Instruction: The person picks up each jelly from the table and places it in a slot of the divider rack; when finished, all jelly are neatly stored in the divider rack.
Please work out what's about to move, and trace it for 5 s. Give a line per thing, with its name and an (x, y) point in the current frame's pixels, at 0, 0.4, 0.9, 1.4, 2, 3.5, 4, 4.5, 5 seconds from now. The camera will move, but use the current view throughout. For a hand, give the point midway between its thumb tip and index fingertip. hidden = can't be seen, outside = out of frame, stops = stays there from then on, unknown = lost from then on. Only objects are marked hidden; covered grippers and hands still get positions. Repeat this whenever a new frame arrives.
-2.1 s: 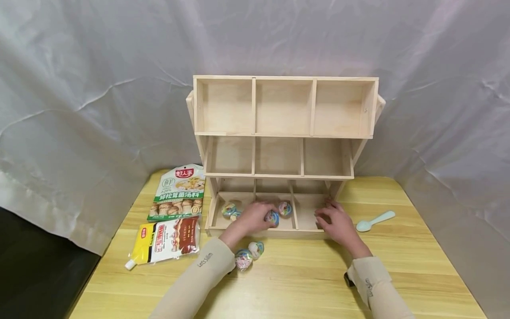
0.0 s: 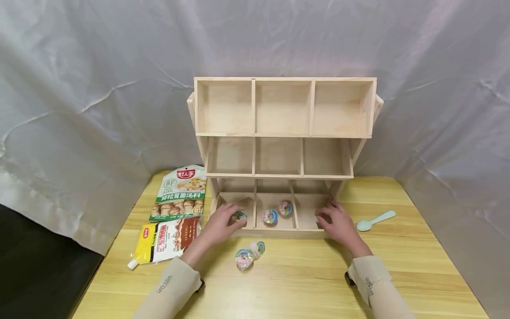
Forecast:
small jelly cup with colorful lid: (257, 249) (257, 249) (257, 249) (257, 249) (262, 254) (295, 213) (311, 202) (312, 201) (311, 205)
right hand: (319, 215) (319, 215) (276, 230) (255, 251) (258, 255) (293, 212) (307, 202) (308, 200) (307, 204)

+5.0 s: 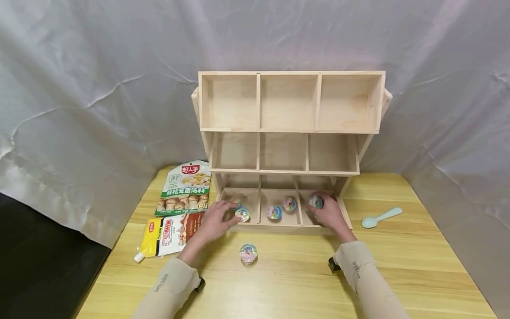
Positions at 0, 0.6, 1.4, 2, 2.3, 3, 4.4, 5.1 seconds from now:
right hand: (312, 201) (310, 203) (309, 205) (308, 204) (308, 204) (309, 201) (260, 248) (258, 254)

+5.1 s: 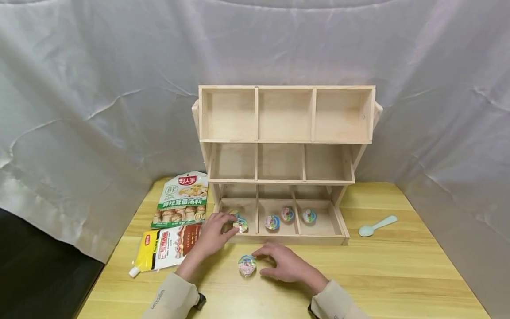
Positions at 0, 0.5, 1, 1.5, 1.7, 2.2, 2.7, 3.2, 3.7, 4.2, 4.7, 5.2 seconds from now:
small jelly cup with colorful lid: (247, 265) (247, 265) (247, 265) (247, 265) (247, 265) (247, 265) (247, 263) (252, 256) (267, 246) (292, 229) (315, 222) (329, 218)
right hand: (257, 264) (257, 262) (257, 261) (259, 261) (259, 261) (256, 262) (245, 264) (248, 257) (263, 245) (288, 229) (312, 220) (326, 216)

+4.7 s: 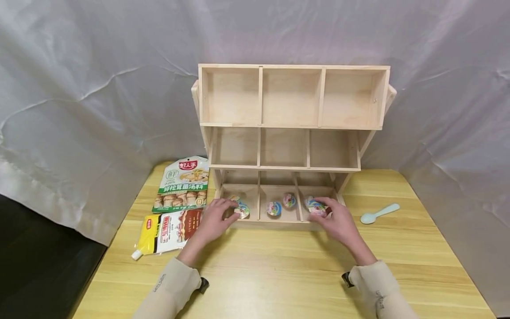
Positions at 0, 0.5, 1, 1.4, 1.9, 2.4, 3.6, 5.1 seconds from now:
small jelly cup with colorful lid: (317, 210) (331, 206) (335, 210) (331, 210) (329, 210) stops
right hand: (314, 208) (329, 204) (332, 206) (328, 208) (328, 208) (327, 209) stops

